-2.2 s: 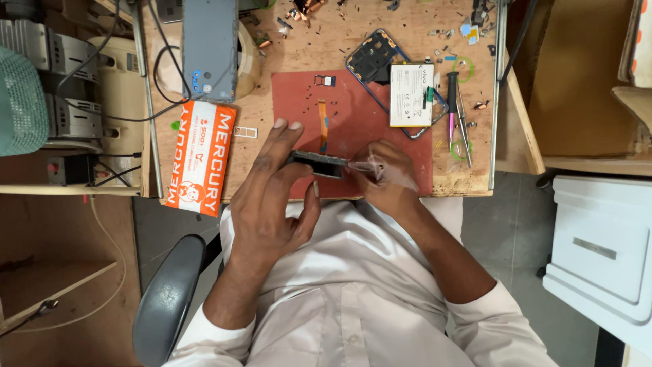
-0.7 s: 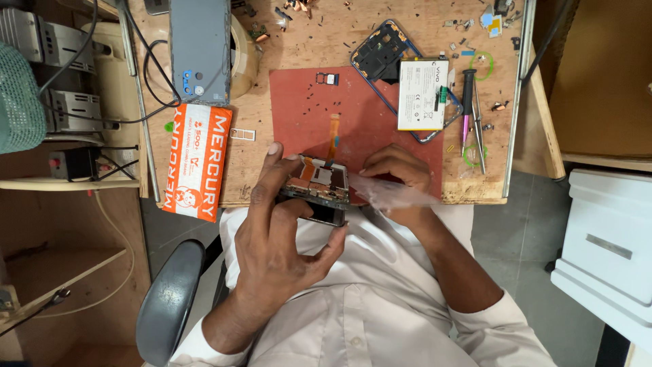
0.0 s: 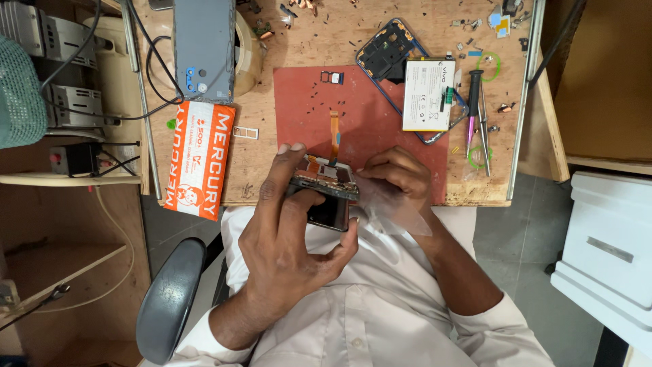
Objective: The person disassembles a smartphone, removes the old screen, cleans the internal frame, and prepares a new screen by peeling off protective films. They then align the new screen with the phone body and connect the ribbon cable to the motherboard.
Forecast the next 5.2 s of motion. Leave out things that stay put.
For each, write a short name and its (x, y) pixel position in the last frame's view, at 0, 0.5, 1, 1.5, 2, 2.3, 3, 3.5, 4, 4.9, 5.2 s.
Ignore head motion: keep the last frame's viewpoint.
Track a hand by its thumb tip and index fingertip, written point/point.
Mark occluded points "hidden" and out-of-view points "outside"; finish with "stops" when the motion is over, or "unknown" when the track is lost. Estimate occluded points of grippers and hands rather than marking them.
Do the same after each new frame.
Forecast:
phone body with silver midframe: (325, 179) (325, 179) (325, 179) (328, 173) (278, 168) (293, 176) (309, 173) (314, 173) (311, 174) (301, 173) (305, 174)
phone screen with orange ribbon cable: (326, 212) (326, 213) (327, 213) (338, 190) (303, 168) (314, 174) (333, 166) (337, 165) (339, 165) (337, 171) (343, 171)
clear plastic film: (392, 206) (391, 205) (388, 204) (415, 189) (414, 173) (391, 207) (398, 234) (380, 229) (398, 195) (422, 179) (393, 243)
left hand: (350, 216)/(315, 189) (349, 218)/(316, 187) (347, 214)/(316, 185) (343, 205)/(321, 181) (299, 209)/(291, 168) (333, 212)/(308, 174) (349, 215)/(347, 158) (353, 218)/(356, 159) (349, 216)/(357, 156) (326, 213)/(354, 155) (328, 220)/(347, 150)
right hand: (359, 183)/(364, 173) (359, 186)/(361, 171) (360, 186)/(364, 176) (375, 171)/(379, 164) (374, 170)/(377, 166) (366, 195)/(371, 190) (365, 198)/(370, 191) (355, 196)/(360, 190) (359, 196)/(361, 187) (375, 182)/(378, 179) (362, 199)/(369, 201)

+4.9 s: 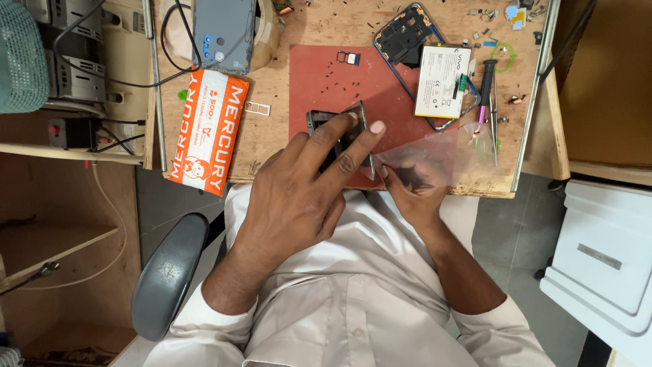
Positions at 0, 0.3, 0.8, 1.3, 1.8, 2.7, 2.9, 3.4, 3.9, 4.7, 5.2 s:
phone body with silver midframe: (321, 141) (325, 141) (329, 140) (320, 140) (318, 143) (324, 147) (323, 148) (294, 145) (289, 143) (294, 145) (294, 144)
phone screen with orange ribbon cable: (357, 141) (363, 141) (366, 142) (366, 140) (359, 144) (379, 143) (392, 136) (408, 142) stops
clear plastic film: (436, 161) (405, 221) (376, 210) (390, 194) (431, 131) (346, 29) hidden hidden hidden hidden hidden
left hand: (341, 186)/(377, 122) (342, 192)/(372, 115) (345, 195)/(378, 120) (340, 187)/(382, 121) (333, 181)/(378, 126) (314, 190)/(352, 97) (309, 183)/(335, 92) (260, 173)/(238, 80) (276, 180)/(249, 95) (281, 178)/(260, 120) (282, 176)/(262, 119)
right hand: (384, 168)/(388, 165) (372, 182)/(379, 184) (355, 180)/(360, 174) (368, 182)/(375, 182) (390, 164)/(452, 122) (355, 159)/(388, 92) (372, 148)/(409, 86) (411, 145)/(448, 98) (435, 150)/(469, 99) (439, 144)/(462, 105) (441, 146)/(464, 113)

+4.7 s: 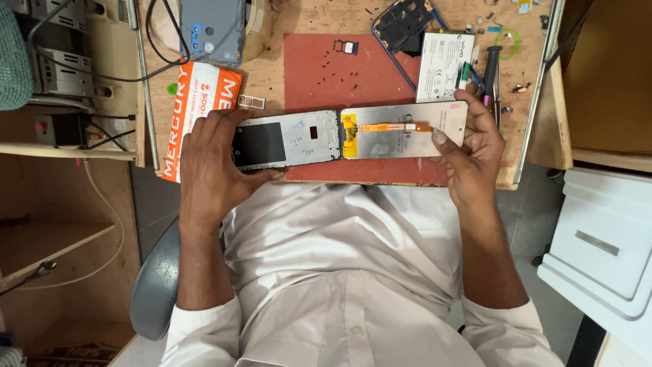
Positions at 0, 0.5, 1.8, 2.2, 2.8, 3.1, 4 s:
phone screen with orange ribbon cable: (403, 131) (405, 133) (412, 143) (418, 147) (424, 149) stops
left hand: (274, 174)/(249, 115) (275, 172)/(252, 114) (277, 172)/(254, 110) (276, 172)/(256, 109) (280, 174)/(259, 109) (280, 175)/(261, 110) (281, 175)/(265, 114)
right hand: (435, 135)/(458, 94) (437, 137)/(460, 102) (444, 156)/(469, 126) (452, 161)/(476, 129) (456, 165)/(481, 135) (457, 165)/(483, 135) (464, 166)/(488, 137)

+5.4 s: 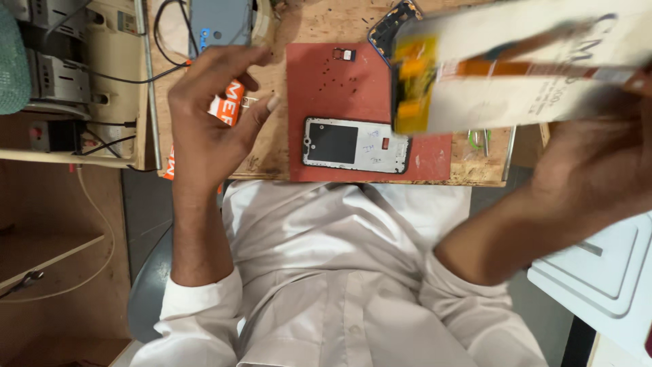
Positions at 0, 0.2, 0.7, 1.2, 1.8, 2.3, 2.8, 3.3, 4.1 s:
phone screen with orange ribbon cable: (525, 66) (472, 93) (320, 27) outside outside outside outside outside outside
left hand: (283, 99)/(271, 47) (348, 140)/(365, 83) (306, 21)/(297, 27) (281, 32)/(272, 35) (286, 39)/(282, 21) (295, 48)/(282, 36) (308, 57)/(293, 53) (313, 55)/(298, 52) (317, 61)/(300, 57)
right hand: (606, 93)/(648, 70) (522, 74)/(607, 35) (463, 49)/(458, 10) (376, 98)/(365, 94) (372, 106)/(369, 94) (376, 89)/(373, 90) (378, 83)/(384, 95) (379, 88)/(386, 94) (375, 101)/(382, 103)

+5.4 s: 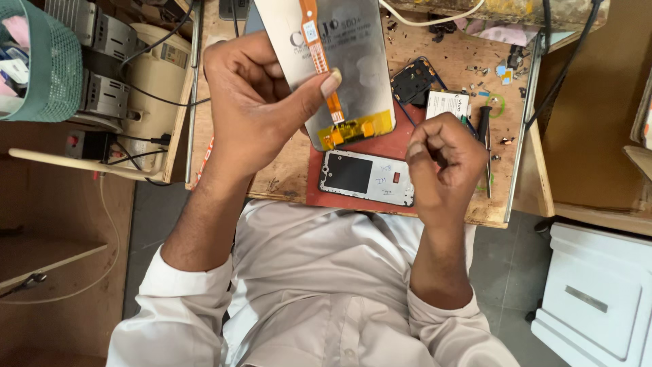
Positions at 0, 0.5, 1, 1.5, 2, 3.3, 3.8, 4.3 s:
phone screen with orange ribbon cable: (328, 51) (337, 55) (359, 59) (363, 59) (365, 60) (430, 74) (433, 73) (445, 76)
left hand: (326, 78)/(317, 74) (339, 88)/(328, 87) (350, 108)/(343, 101) (350, 109)/(344, 102) (355, 114)/(348, 104) (351, 124)/(356, 123) (349, 143)/(350, 147) (347, 156)/(353, 152)
right hand: (419, 144)/(416, 150) (411, 138)/(414, 132) (395, 137)/(399, 135) (391, 136)/(401, 140) (406, 133)/(417, 114) (421, 125)/(433, 105) (430, 123)/(444, 105) (432, 128)/(451, 117)

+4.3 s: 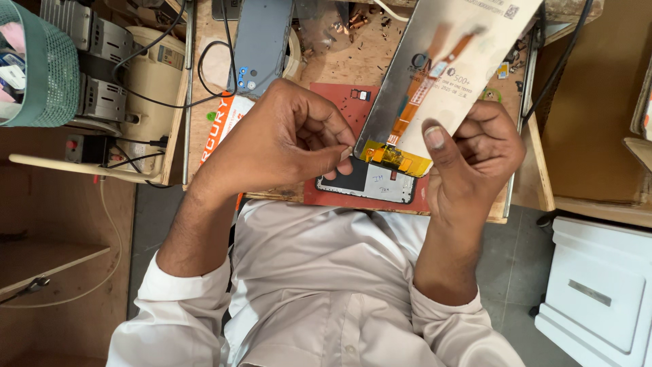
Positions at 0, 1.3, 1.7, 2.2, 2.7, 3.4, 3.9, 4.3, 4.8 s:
phone body with silver midframe: (365, 178) (365, 178) (365, 178) (365, 178) (365, 178) (365, 178) (365, 179) (356, 169) (351, 175)
phone screen with orange ribbon cable: (443, 73) (452, 78) (460, 77) (346, 53) (273, 71) (259, 166) (242, 160) (239, 160) (260, 173)
left hand: (344, 155)/(350, 152) (357, 173)/(357, 173) (349, 153)/(348, 155) (374, 104)/(384, 41) (242, 75)/(326, 73) (256, 157)/(293, 155) (239, 155)/(278, 146) (237, 155)/(277, 145) (259, 171)/(298, 166)
right hand: (431, 125)/(450, 115) (436, 129)/(458, 122) (442, 131)/(466, 124) (355, 148)/(375, 123) (471, 104)/(502, 66) (392, 159)/(396, 130) (394, 171)/(388, 158) (374, 188)/(370, 185) (433, 143)/(451, 127)

